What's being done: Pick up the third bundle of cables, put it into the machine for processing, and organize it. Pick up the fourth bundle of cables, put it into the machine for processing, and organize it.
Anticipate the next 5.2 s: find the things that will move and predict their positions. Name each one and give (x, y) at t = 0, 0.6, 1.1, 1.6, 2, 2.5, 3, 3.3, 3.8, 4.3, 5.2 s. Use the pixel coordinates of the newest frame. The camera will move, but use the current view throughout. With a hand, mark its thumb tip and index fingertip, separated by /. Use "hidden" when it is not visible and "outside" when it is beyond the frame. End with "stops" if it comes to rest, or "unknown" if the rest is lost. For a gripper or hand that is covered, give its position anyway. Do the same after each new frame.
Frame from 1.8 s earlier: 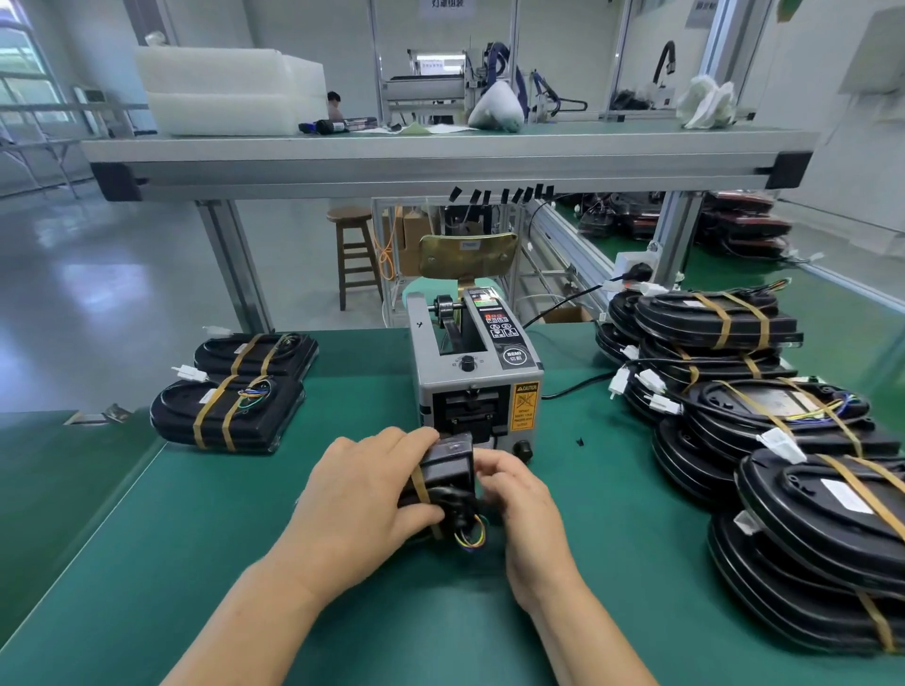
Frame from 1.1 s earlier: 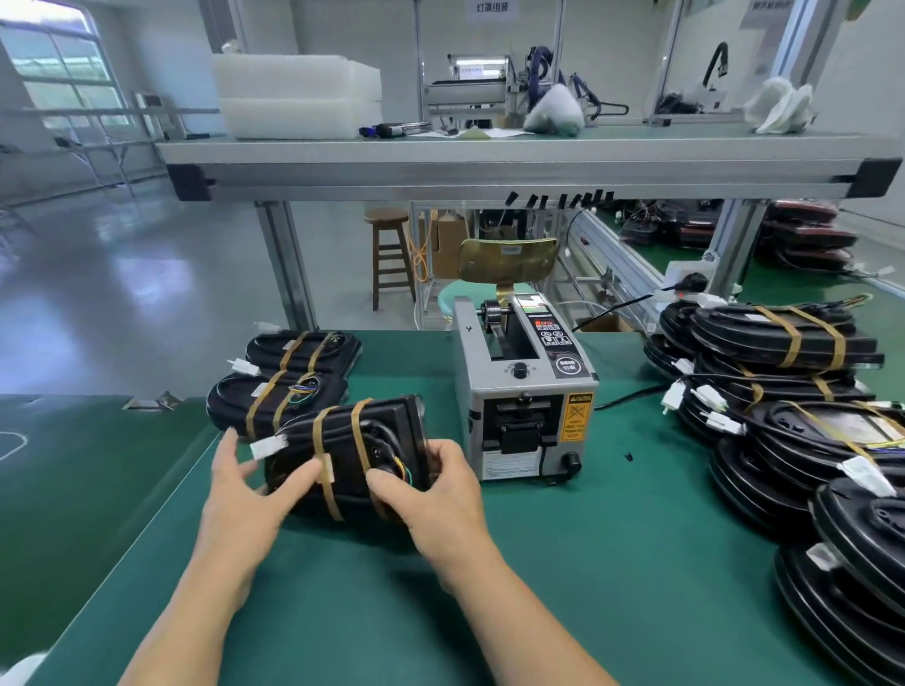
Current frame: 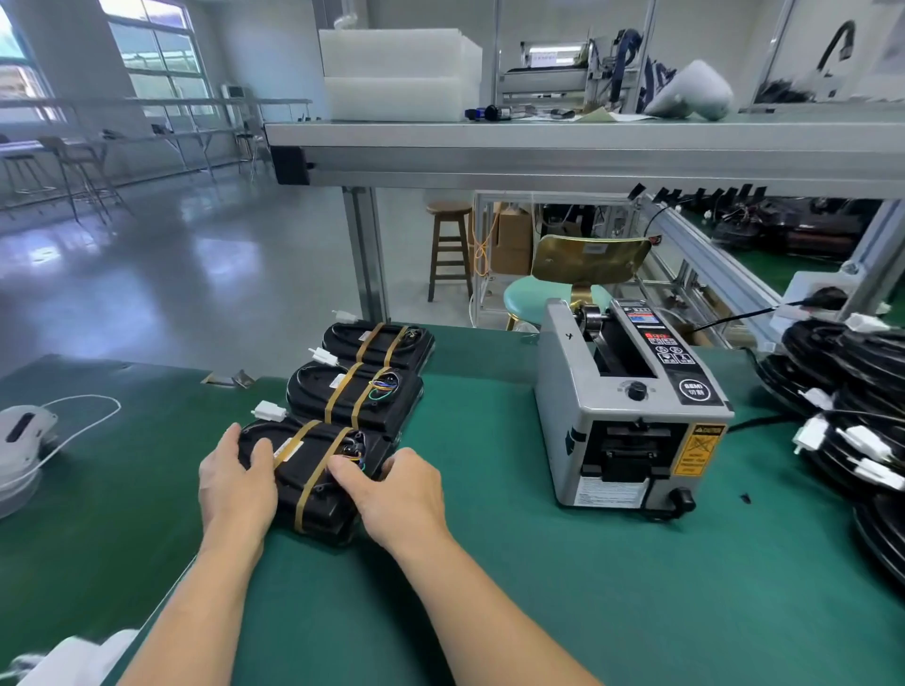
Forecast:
black banded lamp unit with cable: (314, 477) (312, 470) (299, 459) stops
black banded lamp unit with cable: outside outside outside outside outside outside outside (777, 537) (661, 495) (571, 486) (512, 477)
left hand: (260, 440)/(234, 422) (276, 466)/(227, 448) (528, 525)/(547, 521) (751, 585)/(783, 603) outside outside outside (761, 554)/(764, 555) (679, 582)/(652, 532) (586, 438)/(576, 388) (520, 457)/(512, 418)
right hand: (332, 453)/(375, 478) (451, 459)/(443, 493) (581, 527)/(569, 528) (788, 528)/(773, 511) outside outside outside outside (835, 515)/(832, 463) (672, 535)/(700, 446) (680, 488)/(665, 476)

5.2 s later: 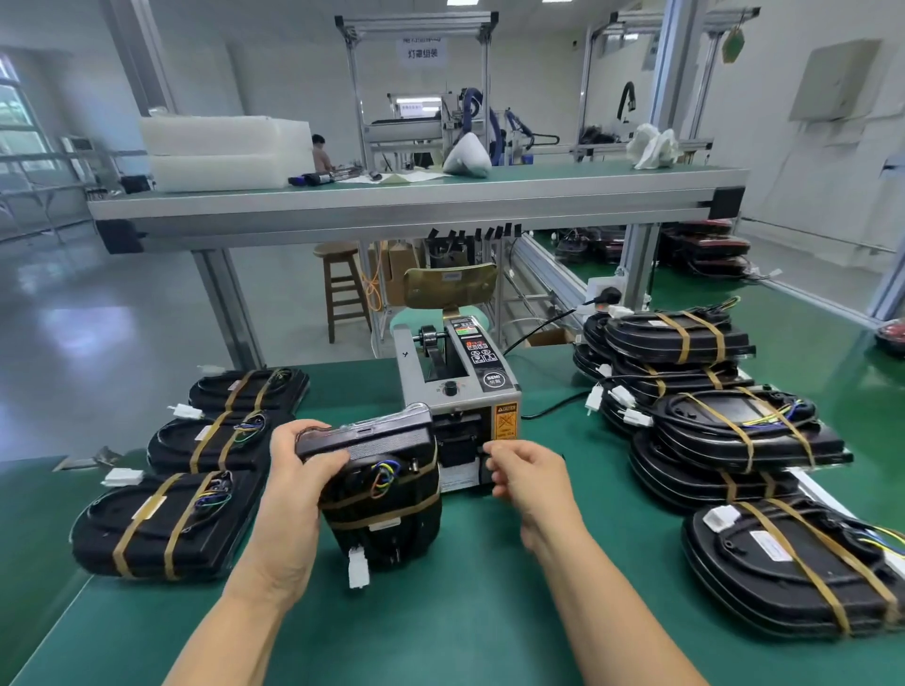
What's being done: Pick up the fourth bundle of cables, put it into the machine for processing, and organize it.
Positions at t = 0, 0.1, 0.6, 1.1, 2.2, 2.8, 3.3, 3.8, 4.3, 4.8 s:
black banded lamp unit with cable: (379, 485) (378, 486) (368, 487) (370, 490) (376, 491) (366, 485) (352, 492) stops
left hand: (340, 456)/(334, 427) (335, 463)/(329, 429) (336, 465)/(313, 419) (346, 465)/(356, 427) (360, 449)/(356, 433) (347, 439)/(346, 437) (329, 427)/(312, 436) (332, 429)/(315, 438) (329, 432)/(315, 443) (306, 441)/(337, 433)
right hand: (495, 459)/(481, 451) (482, 453)/(472, 450) (468, 429)/(466, 436) (465, 437)/(464, 440) (385, 436)/(369, 452) (349, 421)/(416, 399) (477, 450)/(469, 448) (467, 438)/(466, 432) (466, 439)/(464, 437) (400, 425)/(405, 425)

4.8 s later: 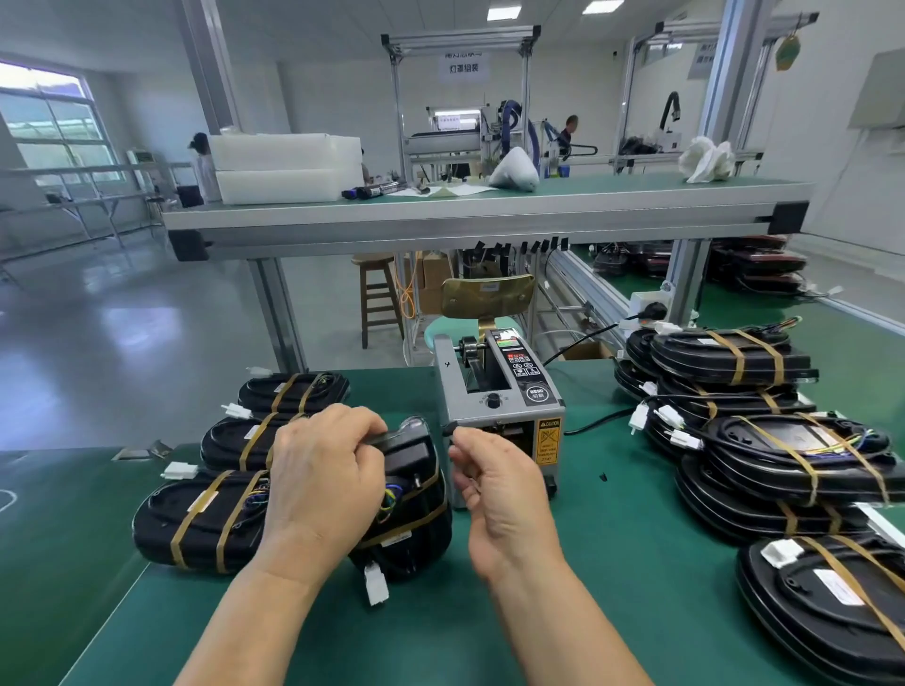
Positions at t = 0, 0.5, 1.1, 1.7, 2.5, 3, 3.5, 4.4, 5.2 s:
black banded lamp unit with cable: (396, 498) (366, 503) (423, 519) (485, 505) (490, 509) (489, 511) (491, 511) (481, 516) (471, 528)
small piece of black tape: (448, 429) (414, 437) (422, 463) (429, 486) (422, 502) (422, 507) (421, 509) hidden hidden
left hand: (358, 446)/(386, 440) (358, 444)/(345, 383) (420, 522)/(398, 484) (448, 510)/(437, 468) (438, 534)/(446, 483) (417, 513)/(446, 486) (414, 503)/(444, 485) (421, 499)/(442, 479) (470, 561)/(441, 495)
right hand: (447, 435)/(453, 436) (411, 442)/(416, 445) (433, 454)/(423, 464) (437, 490)/(430, 494) (430, 506)/(427, 511) (431, 511)/(430, 514) (430, 514)/(430, 518) (433, 483)/(422, 487) (439, 484)/(439, 493)

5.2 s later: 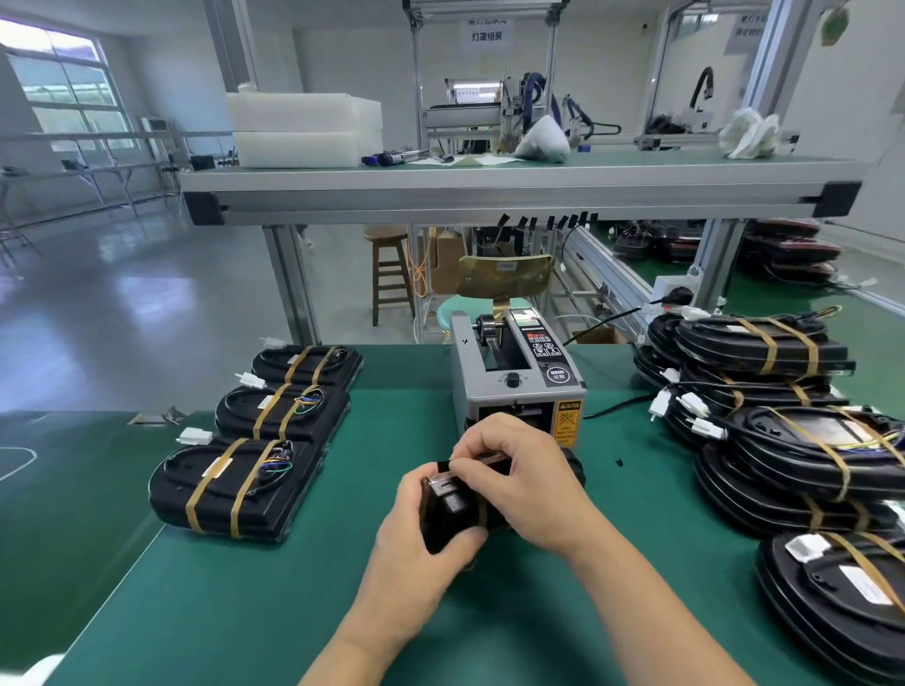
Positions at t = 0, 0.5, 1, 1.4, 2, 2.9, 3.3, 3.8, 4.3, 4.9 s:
black banded lamp unit with cable: (488, 506) (500, 526) (503, 528) (504, 528) (504, 528) (509, 529) (505, 527) (495, 524) stops
left hand: (486, 539)/(457, 472) (464, 528)/(466, 464) (463, 527)/(465, 466) (461, 526)/(464, 466) (461, 527)/(465, 465) (433, 453)/(460, 465) (428, 457)/(453, 472) (469, 469)/(460, 482) (430, 471)/(443, 468) (441, 460)/(442, 469)
right hand: (456, 461)/(456, 469) (455, 450)/(447, 451) (450, 451)/(446, 459) (454, 455)/(448, 461) (455, 461)/(445, 463) (458, 461)/(447, 458) (484, 467)/(487, 460) (489, 492)/(487, 467) (489, 494)/(488, 469) (478, 506)/(483, 477)

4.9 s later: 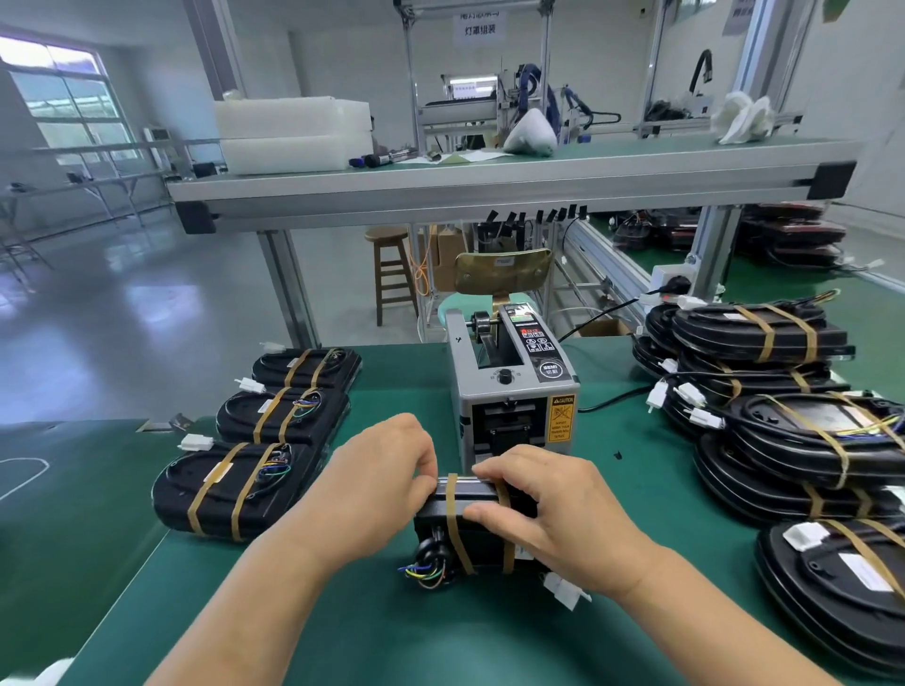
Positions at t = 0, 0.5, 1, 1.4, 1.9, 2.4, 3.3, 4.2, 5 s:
left hand: (432, 459)/(433, 467) (435, 491)/(441, 490) (443, 489)/(452, 486) (466, 547)/(456, 483) (493, 545)/(474, 489) (483, 553)/(466, 498) (458, 552)/(457, 499) (426, 518)/(442, 462) (427, 484)/(453, 474)
right hand: (468, 504)/(475, 475) (474, 504)/(480, 474) (471, 504)/(477, 473) (490, 482)/(487, 462) (501, 484)/(505, 486) (487, 503)/(499, 504) (450, 505)/(450, 509) (450, 487)/(449, 489) (451, 483)/(449, 482)

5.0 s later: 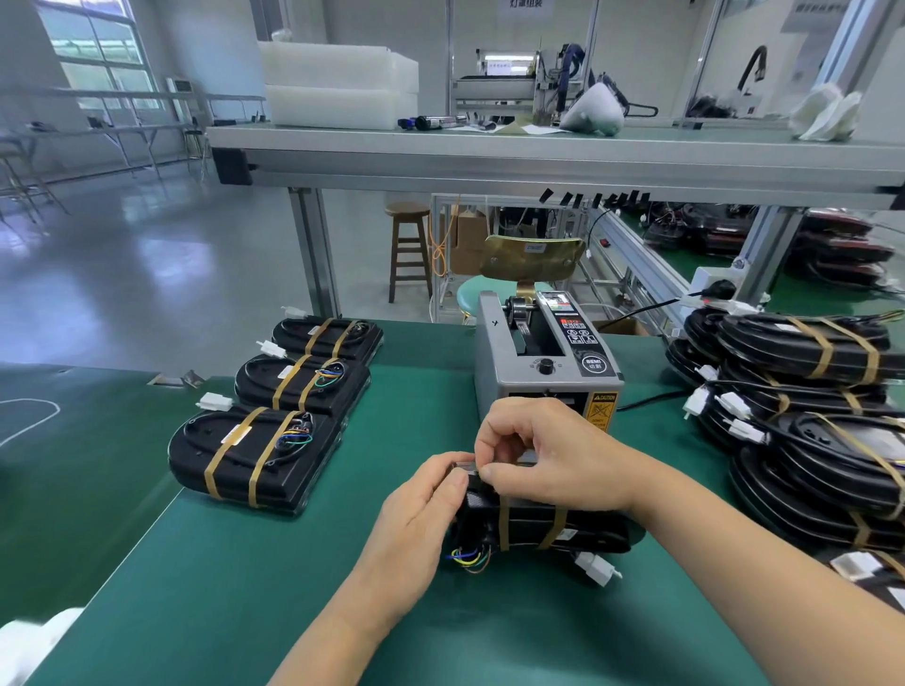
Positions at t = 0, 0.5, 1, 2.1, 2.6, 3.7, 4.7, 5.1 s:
black banded lamp unit with cable: (537, 519) (533, 522) (535, 522) (495, 504) (507, 499) (508, 495) stops
left hand: (463, 471)/(489, 463) (453, 469)/(486, 473) (460, 461)/(474, 483) (448, 427)/(408, 473) (544, 510)/(499, 449) (517, 496)/(506, 447) (517, 499)/(516, 461) (520, 506)/(511, 454)
right hand: (488, 472)/(487, 471) (468, 480)/(480, 480) (488, 469)/(498, 464) (566, 421)/(559, 425) (549, 410)/(547, 424) (528, 445)/(529, 460) (543, 445)/(552, 463) (555, 434)/(562, 440)

